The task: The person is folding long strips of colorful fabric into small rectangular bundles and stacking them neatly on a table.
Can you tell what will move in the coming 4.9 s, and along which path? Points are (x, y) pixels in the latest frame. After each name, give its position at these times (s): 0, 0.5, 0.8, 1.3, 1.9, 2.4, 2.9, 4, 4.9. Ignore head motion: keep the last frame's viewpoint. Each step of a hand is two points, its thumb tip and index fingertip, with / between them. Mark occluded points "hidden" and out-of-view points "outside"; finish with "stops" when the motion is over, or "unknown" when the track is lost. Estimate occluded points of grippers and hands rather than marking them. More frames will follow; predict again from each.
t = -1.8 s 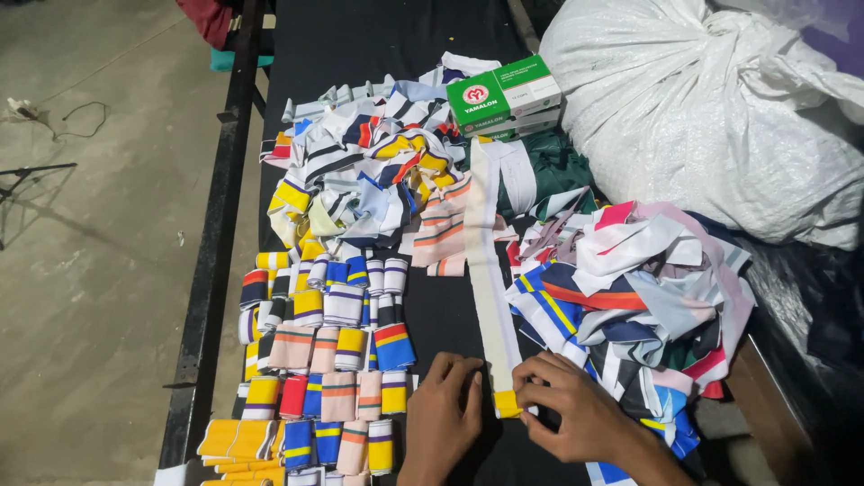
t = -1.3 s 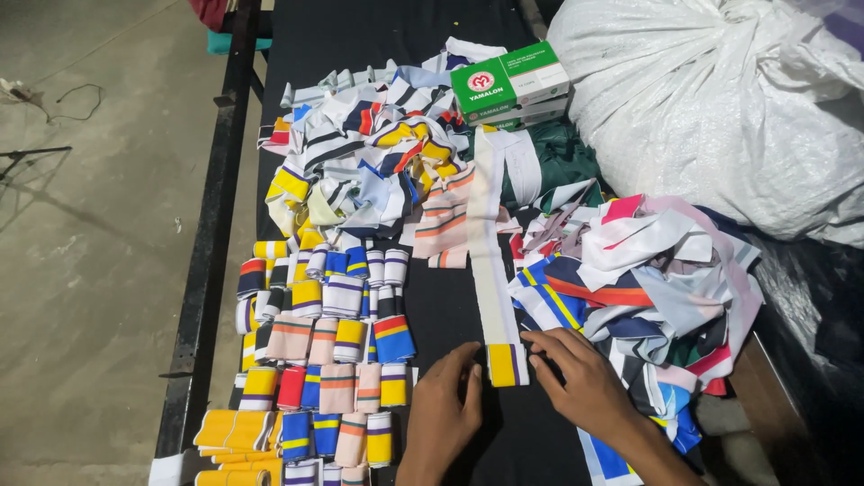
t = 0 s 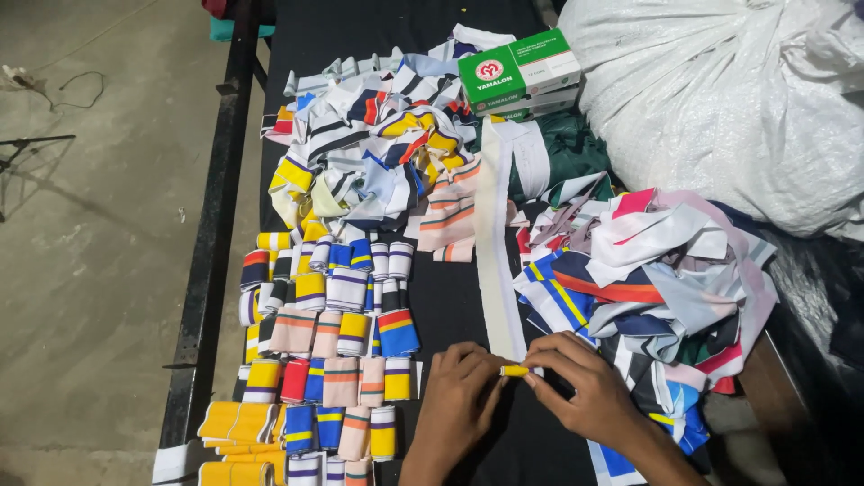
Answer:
left hand: (504, 381)/(508, 364) (487, 366)/(480, 332) (482, 365)/(478, 338) (488, 366)/(484, 339) (493, 367)/(488, 341) (502, 392)/(500, 353) (500, 370)/(499, 356) (507, 381)/(505, 357) (503, 369)/(500, 338)
right hand: (526, 376)/(525, 366) (525, 371)/(514, 346) (528, 372)/(516, 347) (528, 368)/(519, 343) (522, 374)/(512, 345) (524, 366)/(521, 358) (530, 362)/(524, 351) (524, 379)/(513, 351) (526, 362)/(515, 346)

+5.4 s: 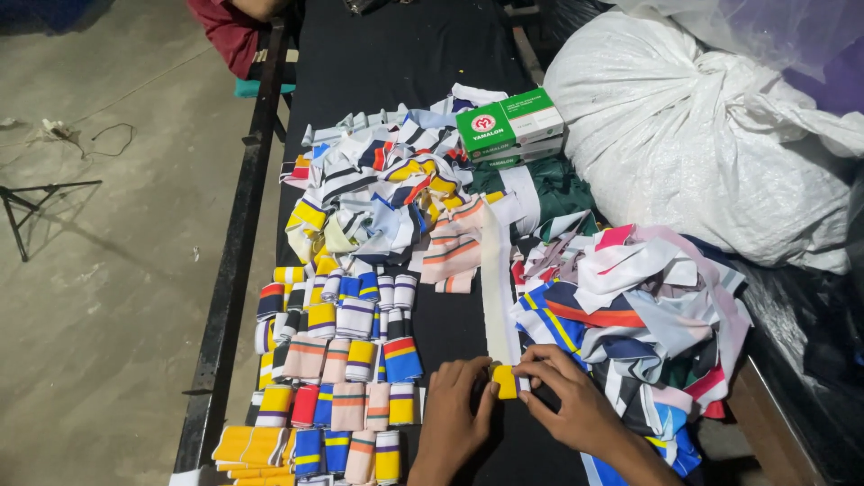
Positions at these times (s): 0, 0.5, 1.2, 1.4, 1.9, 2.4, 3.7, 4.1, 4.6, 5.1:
left hand: (495, 386)/(491, 363) (491, 401)/(501, 374) (487, 395)/(483, 358) (481, 391)/(481, 369) (483, 384)/(478, 376) (483, 389)/(484, 369) (496, 386)/(502, 371) (488, 379)/(479, 349) (483, 385)/(483, 358) (481, 394)/(490, 362)
right hand: (522, 394)/(511, 375) (513, 390)/(510, 381) (525, 386)/(515, 358) (528, 378)/(518, 361) (524, 382)/(516, 358) (526, 377)/(516, 357) (519, 387)/(511, 374) (524, 379)/(515, 354) (528, 376)/(519, 356) (523, 383)/(510, 368)

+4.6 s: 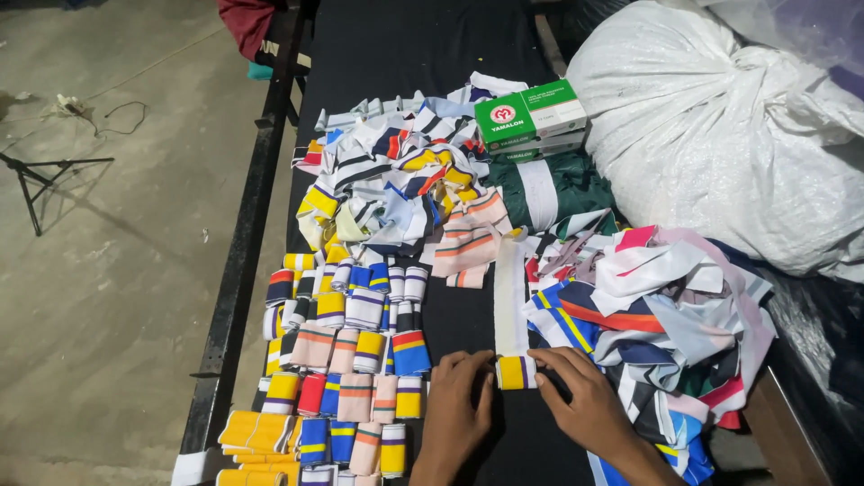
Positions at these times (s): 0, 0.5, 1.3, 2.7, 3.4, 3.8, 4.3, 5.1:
yellow and white fabric strip with purple stripe: (510, 331) (509, 327) (511, 337) (509, 339) (510, 344) (511, 345) (512, 350) (515, 351)
left hand: (491, 382)/(491, 354) (488, 390)/(499, 358) (492, 382)/(497, 355) (503, 384)/(506, 370) (494, 382)/(497, 360) (505, 396)/(509, 369) (497, 377)/(494, 355) (498, 383)/(500, 370)
right hand: (537, 375)/(527, 353) (531, 381)/(519, 366) (538, 371)/(528, 352) (522, 392)/(515, 369) (534, 400)/(515, 366) (530, 387)/(515, 365) (533, 376)/(525, 351) (539, 371)/(526, 353)

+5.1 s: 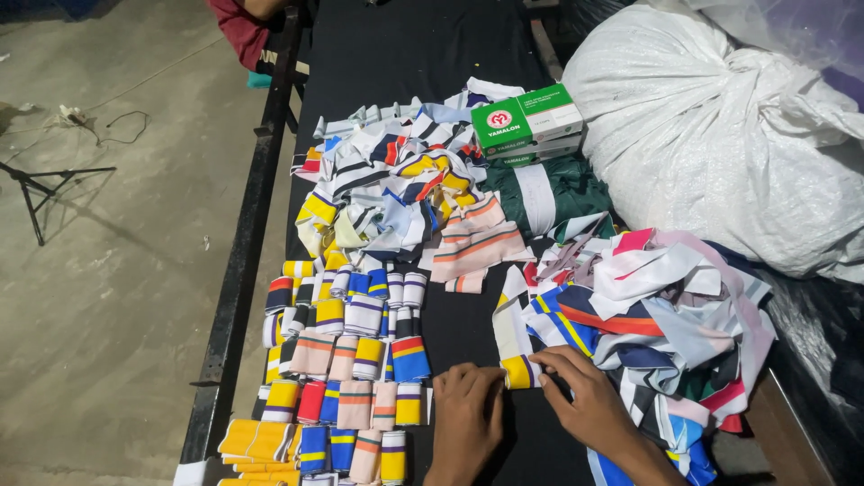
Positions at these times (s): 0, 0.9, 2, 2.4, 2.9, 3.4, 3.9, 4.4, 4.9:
yellow and white fabric strip with purple stripe: (517, 356) (520, 367) (536, 422) (535, 418) (538, 413) (536, 411) (530, 408) (526, 407) (523, 411)
left hand: (501, 388)/(502, 376) (509, 396)/(512, 376) (547, 454)/(543, 396) (543, 441)/(535, 388) (529, 417)/(530, 390) (523, 405)/(522, 404) (535, 417)/(524, 402) (534, 413)/(527, 397) (524, 410)/(527, 397)
right hand: (542, 376)/(528, 358) (537, 389)/(527, 377) (537, 416)/(520, 364) (537, 409)/(522, 368) (536, 407)/(525, 375) (541, 410)/(527, 382) (529, 410)/(524, 380) (534, 407)/(536, 397) (531, 411)/(532, 406)

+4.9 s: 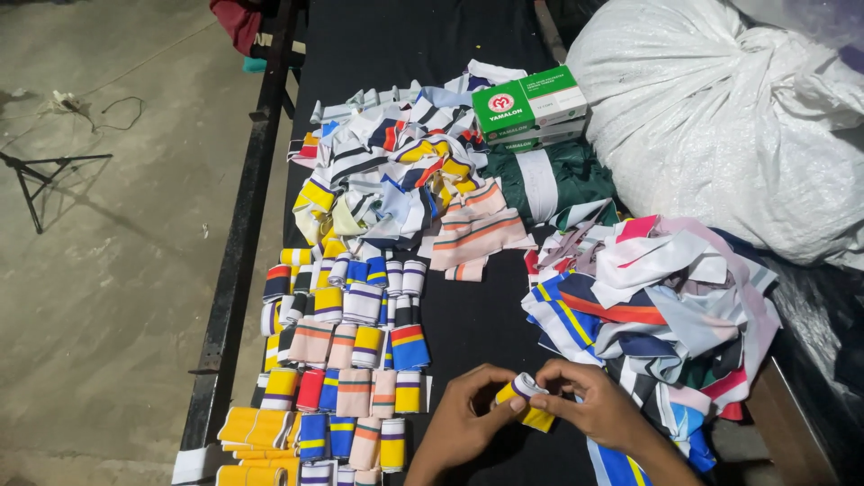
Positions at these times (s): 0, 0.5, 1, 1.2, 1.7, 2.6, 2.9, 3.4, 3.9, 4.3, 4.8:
yellow and white fabric strip with purple stripe: (524, 398) (526, 391) (527, 390) (525, 392) (523, 393) (525, 395) (524, 395) (520, 390) (510, 384) (520, 388) (519, 374)
left hand: (525, 397)/(528, 384) (526, 397)/(513, 395) (526, 393)/(525, 373) (530, 395)/(516, 390) (532, 403)/(524, 381) (536, 398)/(522, 389) (521, 389)/(523, 384) (527, 393)/(512, 386) (507, 374)/(505, 371) (528, 398)/(518, 381) (523, 389)/(509, 351)
right hand: (532, 397)/(532, 393) (533, 391)/(520, 374) (532, 389)/(524, 362) (533, 391)/(522, 369) (532, 393)/(540, 385) (535, 386)/(531, 379) (530, 394)/(523, 379) (535, 392)/(531, 365) (528, 404)/(508, 373) (532, 392)/(522, 377) (534, 384)/(531, 347)

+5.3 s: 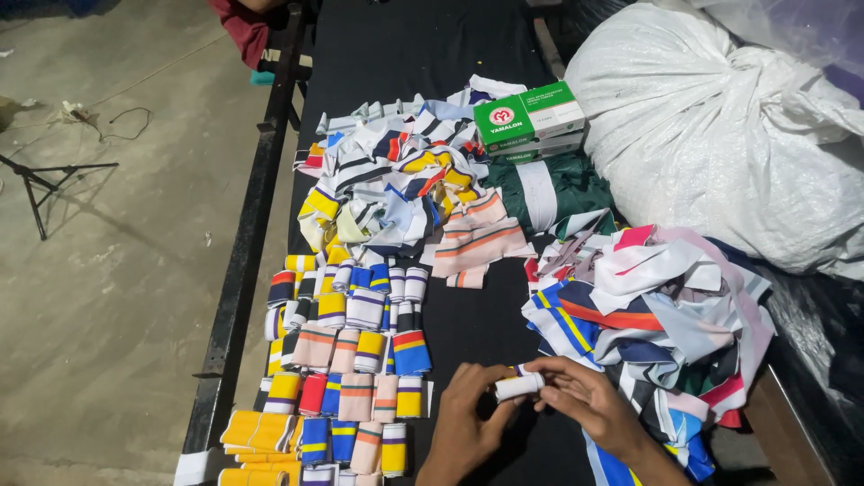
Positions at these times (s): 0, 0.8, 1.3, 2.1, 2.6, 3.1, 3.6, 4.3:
yellow and white fabric strip with purple stripe: (518, 385) (515, 387) (518, 391) (533, 380) (525, 380) outside outside outside
left hand: (522, 395)/(516, 375) (523, 390)/(519, 384) (520, 399)/(514, 386) (502, 418)/(527, 379) (565, 450)/(570, 423) (581, 458)/(577, 416) (593, 464)/(591, 428) (589, 459)/(586, 426)
right hand: (543, 393)/(524, 370) (527, 389)/(516, 371) (533, 399)/(523, 379) (540, 380)/(541, 359) (532, 380)/(521, 352) outside/(368, 482) outside outside

